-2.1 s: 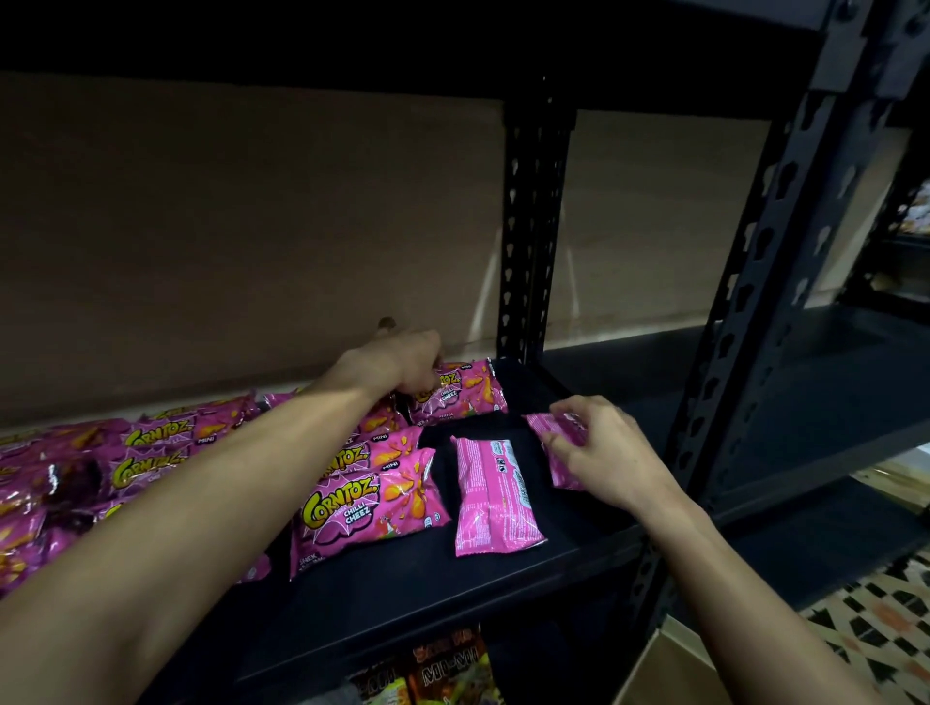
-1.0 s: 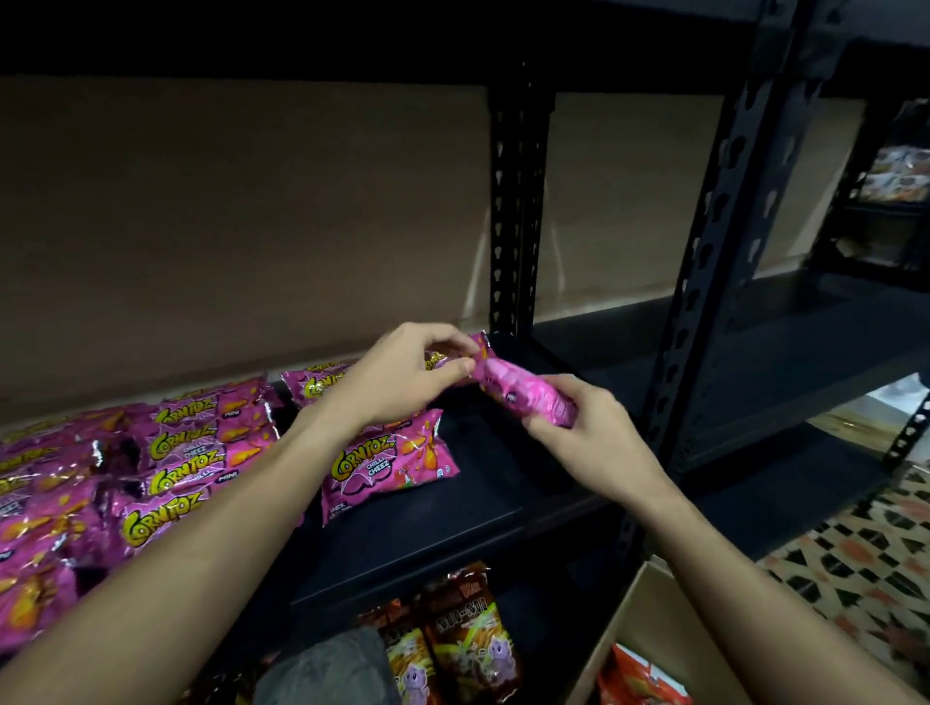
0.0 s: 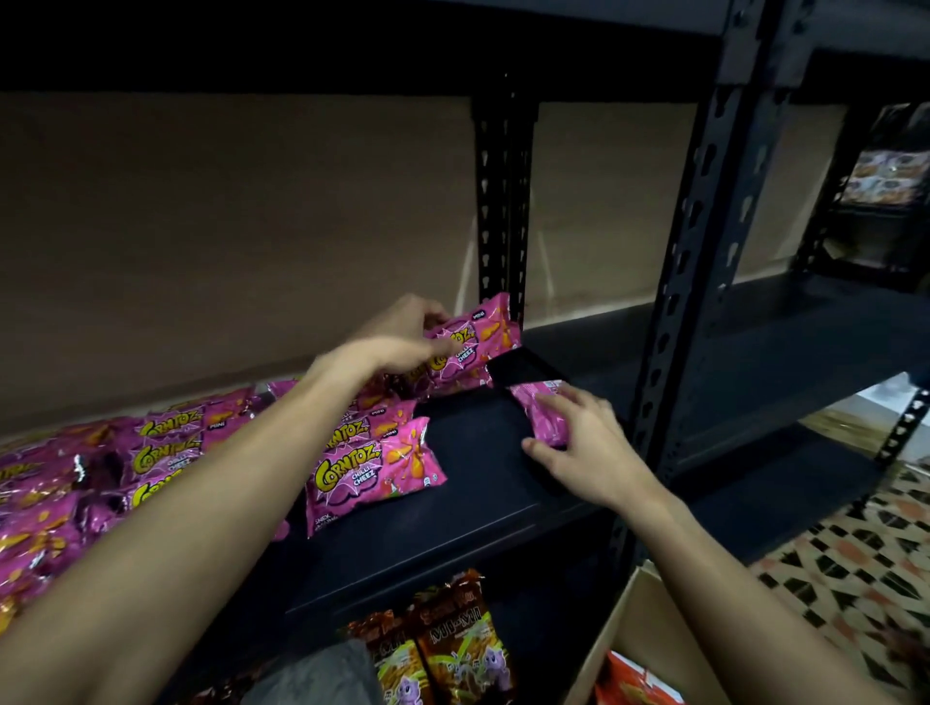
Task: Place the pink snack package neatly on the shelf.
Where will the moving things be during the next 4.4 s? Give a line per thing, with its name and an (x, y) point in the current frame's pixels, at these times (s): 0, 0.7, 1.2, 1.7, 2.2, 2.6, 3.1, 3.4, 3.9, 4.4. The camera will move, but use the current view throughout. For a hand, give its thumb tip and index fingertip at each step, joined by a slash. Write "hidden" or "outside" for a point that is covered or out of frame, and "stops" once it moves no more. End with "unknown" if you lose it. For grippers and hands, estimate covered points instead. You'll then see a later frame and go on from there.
pink Corntoz snack packet: (468, 342) (470, 382) (465, 384) (481, 369) stops
pink Corntoz snack packet: (543, 408) (543, 408) (543, 408) (551, 402) (555, 380) (529, 402) (486, 372) (480, 392) stops
left hand: (462, 347)/(454, 329) (462, 388)/(443, 358) (456, 384)/(434, 361) (466, 371)/(452, 334) (503, 374)/(502, 340) (500, 383)/(513, 368) (466, 370)/(463, 350) (461, 382)/(459, 364) (459, 389)/(450, 370) (471, 383)/(460, 362)
right hand: (526, 442)/(540, 392) (530, 442)/(551, 393) (534, 440)/(549, 394) (548, 439)/(553, 390) (587, 393)/(589, 384) (572, 392)/(557, 385) (547, 454)/(541, 445) (545, 458)/(540, 450) (546, 457)/(541, 449) (551, 464)/(545, 452)

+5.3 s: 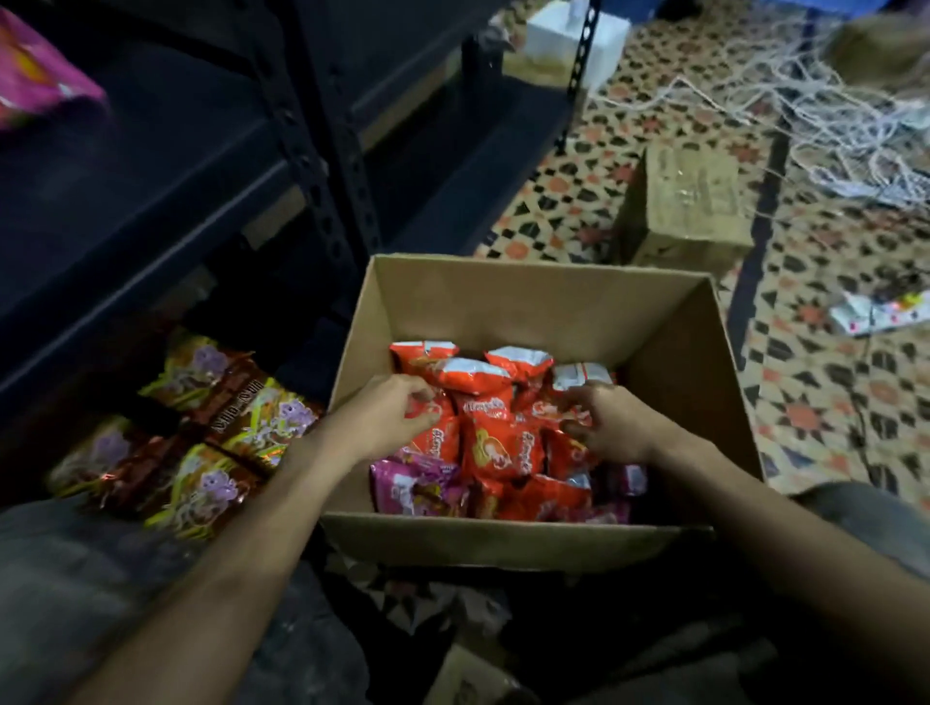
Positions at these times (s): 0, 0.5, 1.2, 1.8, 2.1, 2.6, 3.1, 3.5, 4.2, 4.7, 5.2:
pink Corntoz snack packet: (416, 486) (416, 486) (437, 491) (428, 494) (432, 496) (432, 468) (412, 499) (427, 443) (72, 293) hidden hidden
pink Corntoz snack packet: hidden hidden hidden hidden hidden hidden hidden hidden (234, 295) outside outside
pink Corntoz snack packet: hidden hidden hidden (605, 407) (590, 393) (556, 391) (551, 392) (540, 363) (344, 56) outside outside
pink Corntoz snack packet: (618, 494) (618, 494) (600, 495) (611, 440) (587, 416) (554, 418) (548, 423) (519, 404) (259, 177) outside outside
left hand: (440, 417)/(435, 399) (445, 451)/(436, 432) (444, 462)/(434, 451) (440, 474)/(429, 452) (440, 494)/(443, 467) (457, 432)/(435, 440) (427, 468)/(410, 482) (434, 403)/(409, 431) (19, 151)/(21, 292) unknown
right hand: (564, 428)/(557, 413) (610, 465)/(615, 407) (613, 508)/(606, 485) (579, 460)/(589, 435) (579, 425)/(597, 425) (546, 420)/(564, 420) (541, 425)/(556, 417) (530, 407)/(538, 404) (341, 162)/(391, 228) outside outside

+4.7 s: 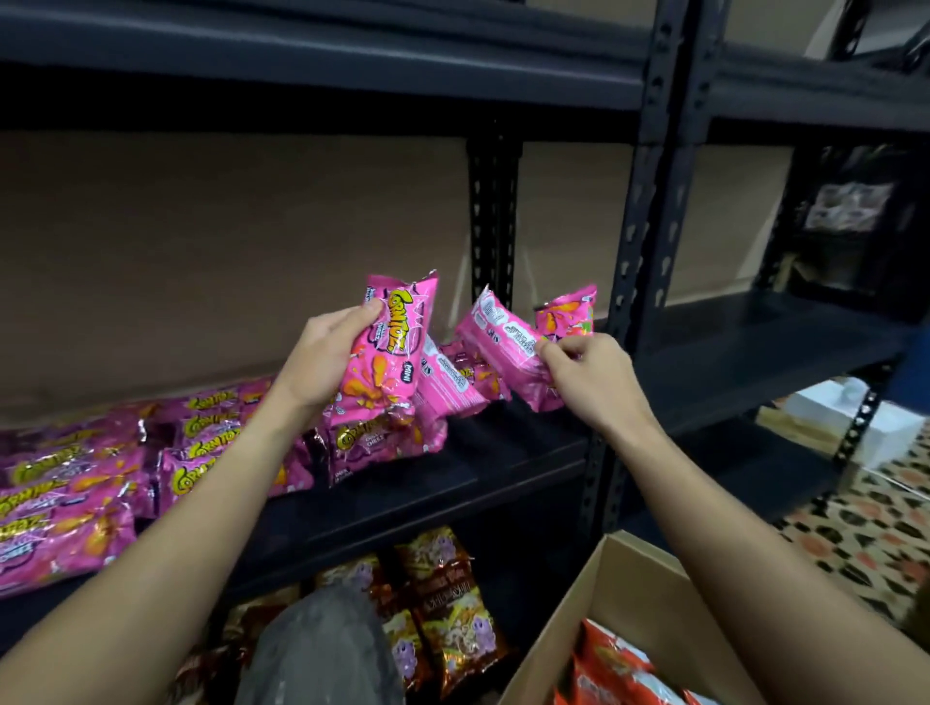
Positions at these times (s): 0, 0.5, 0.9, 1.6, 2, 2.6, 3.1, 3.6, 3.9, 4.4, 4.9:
pink Corntoz snack packet: (385, 349) (397, 302) (404, 318) (408, 313) (395, 327) (371, 334) (346, 319) (344, 320) (340, 318) (333, 317) (351, 321)
pink Corntoz snack packet: (443, 384) (446, 335) (451, 345) (454, 340) (448, 352) (430, 360) (406, 343) (402, 348) (397, 343) (392, 343) (406, 348)
pink Corntoz snack packet: (567, 317) (585, 317) (598, 337) (594, 308) (523, 339) (517, 367) (486, 375) (468, 394) (467, 398) (469, 402) (469, 410)
pink Corntoz snack packet: (509, 346) (533, 332) (560, 337) (551, 353) (559, 354) (572, 356) stops
left hand: (383, 307)/(407, 328) (395, 264)/(414, 285) (399, 277)/(416, 300) (403, 273)/(420, 296) (390, 289)/(410, 303) (362, 299)/(380, 311) (338, 281)/(356, 299) (337, 283)/(354, 299) (333, 279)/(350, 295) (326, 281)/(345, 294) (345, 283)/(361, 298)
right hand: (543, 342)/(554, 385) (554, 324)/(559, 341) (574, 330)/(587, 351) (564, 348)/(577, 329) (529, 356)/(555, 312) (524, 366)/(538, 358) (504, 390)/(515, 369) (485, 410)/(502, 405) (485, 414)/(503, 396) (492, 381)/(503, 368) (482, 380)/(491, 371)

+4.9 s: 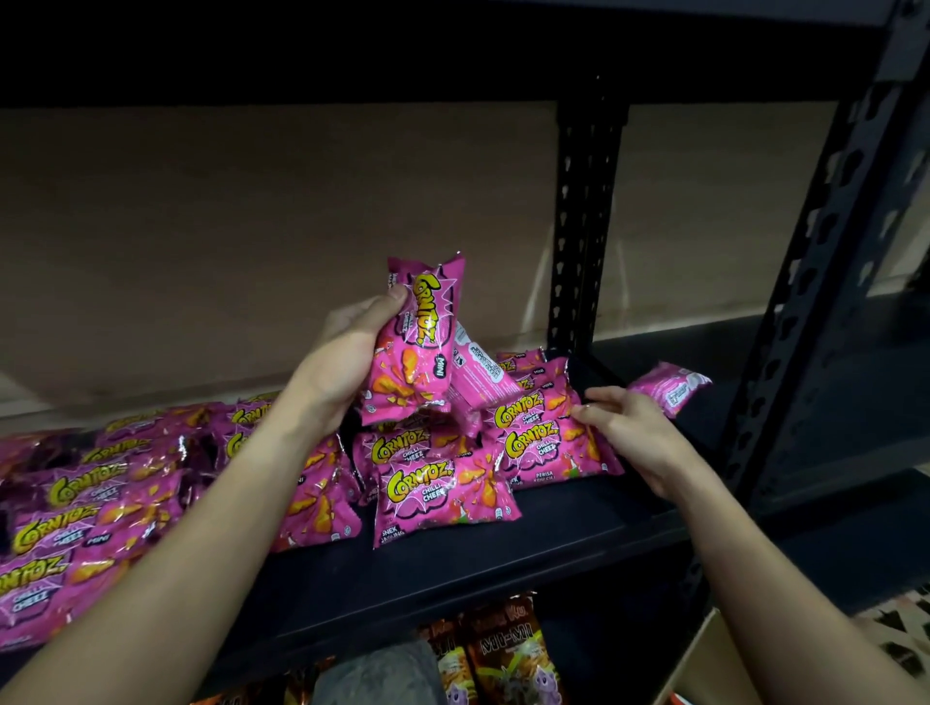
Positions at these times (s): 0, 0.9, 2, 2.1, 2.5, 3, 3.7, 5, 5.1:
pink Corntoz snack packet: (414, 340) (533, 281) (587, 339) (583, 340) (575, 342) (575, 340) (565, 346) hidden hidden
pink Corntoz snack packet: (481, 376) (625, 347) (651, 381) (649, 383) (647, 383) (645, 383) (645, 387) (624, 346) (608, 354)
left hand: (408, 291)/(428, 311) (512, 249)/(519, 275) (560, 335)/(550, 331) (555, 345)/(542, 342) (561, 340)/(519, 340) (566, 327)/(560, 320) (542, 340)/(540, 332) (578, 283)/(599, 356) (596, 294)/(605, 361)
right hand: (569, 410)/(578, 395) (631, 343)/(647, 333) (657, 388)/(679, 376) (655, 388)/(678, 377) (654, 389)/(676, 379) (652, 389)/(673, 380) (650, 390)/(670, 380) (640, 370)/(652, 329) (641, 379)/(640, 338)

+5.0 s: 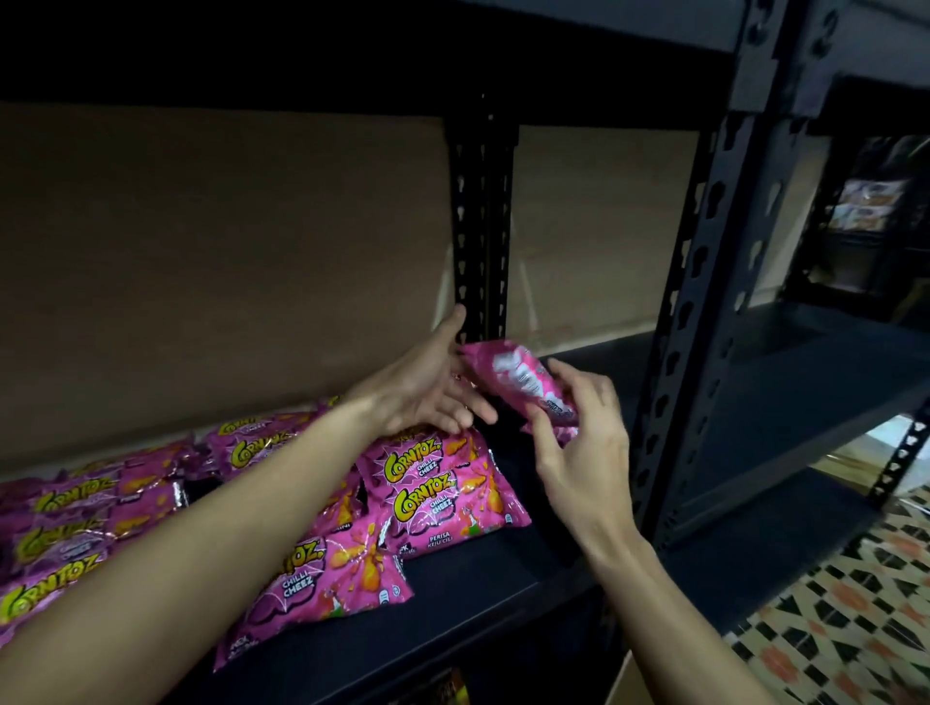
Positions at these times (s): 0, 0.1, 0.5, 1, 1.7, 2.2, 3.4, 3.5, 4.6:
pink Corntoz snack packet: (519, 382) (503, 392) (517, 386) (505, 339) (494, 385) (479, 387) (470, 388) stops
pink Corntoz snack packet: (601, 408) (601, 408) (601, 408) (601, 408) (601, 408) (601, 408) (535, 404) (538, 396) (508, 341)
left hand: (467, 315)/(497, 392) (485, 328)/(501, 400) (486, 391)/(484, 392) (490, 356)/(477, 340) (461, 388)/(456, 372) (444, 394)/(438, 377) (436, 422)/(447, 401) (431, 427)/(444, 404) (485, 352)/(484, 328)
right hand: (536, 409)/(546, 364) (538, 418)/(533, 375) (544, 447)/(544, 403) (540, 464)/(542, 434) (542, 463)/(540, 439) (542, 463)/(540, 442) (550, 423)/(551, 381) (553, 410)/(560, 376) (575, 403)/(568, 394)

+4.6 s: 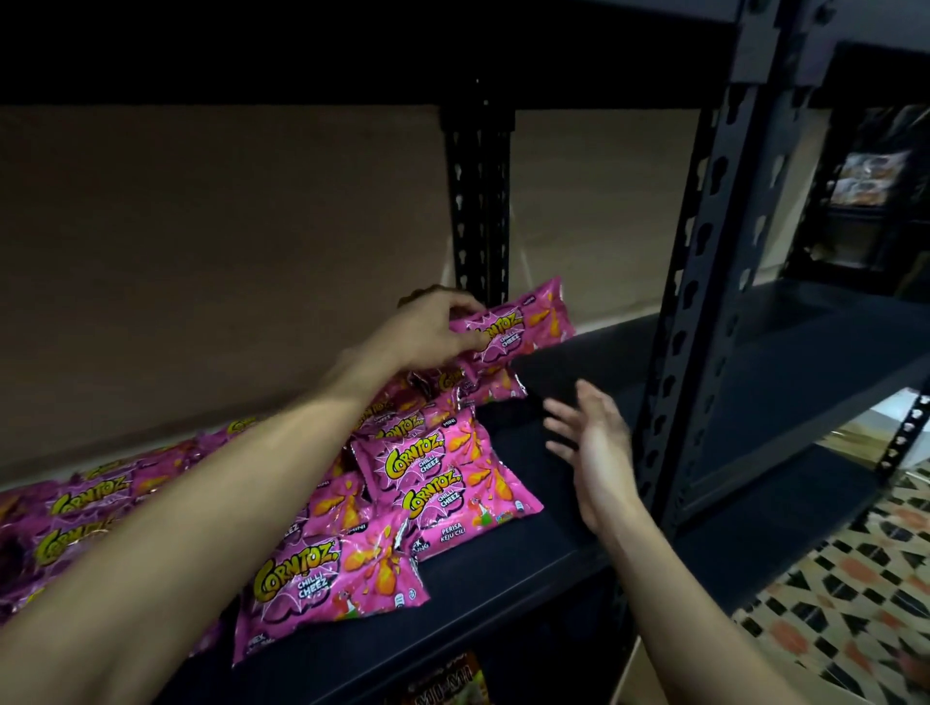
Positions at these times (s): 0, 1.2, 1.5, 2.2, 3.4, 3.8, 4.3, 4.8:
pink Corntoz snack packet: (459, 497) (459, 497) (459, 497) (455, 494) (442, 476) (445, 476) (447, 478) (457, 484)
pink Corntoz snack packet: (514, 327) (506, 393) stops
pink Corntoz snack packet: (330, 579) (330, 579) (330, 579) (330, 579) (331, 568) (315, 556) (311, 580) (240, 604)
left hand: (491, 340)/(489, 316) (479, 384)/(461, 377) (457, 401)/(453, 394) (440, 422)/(437, 417) (358, 584)/(352, 519) (339, 564)/(339, 487) (357, 560)/(347, 469) (450, 551)/(447, 520)
right hand: (582, 387)/(575, 379) (566, 427)/(556, 412) (557, 427)/(549, 415) (485, 492)/(503, 478) (478, 482)/(483, 433) (477, 500)/(486, 432) (483, 518)/(492, 440) (545, 571)/(545, 494)

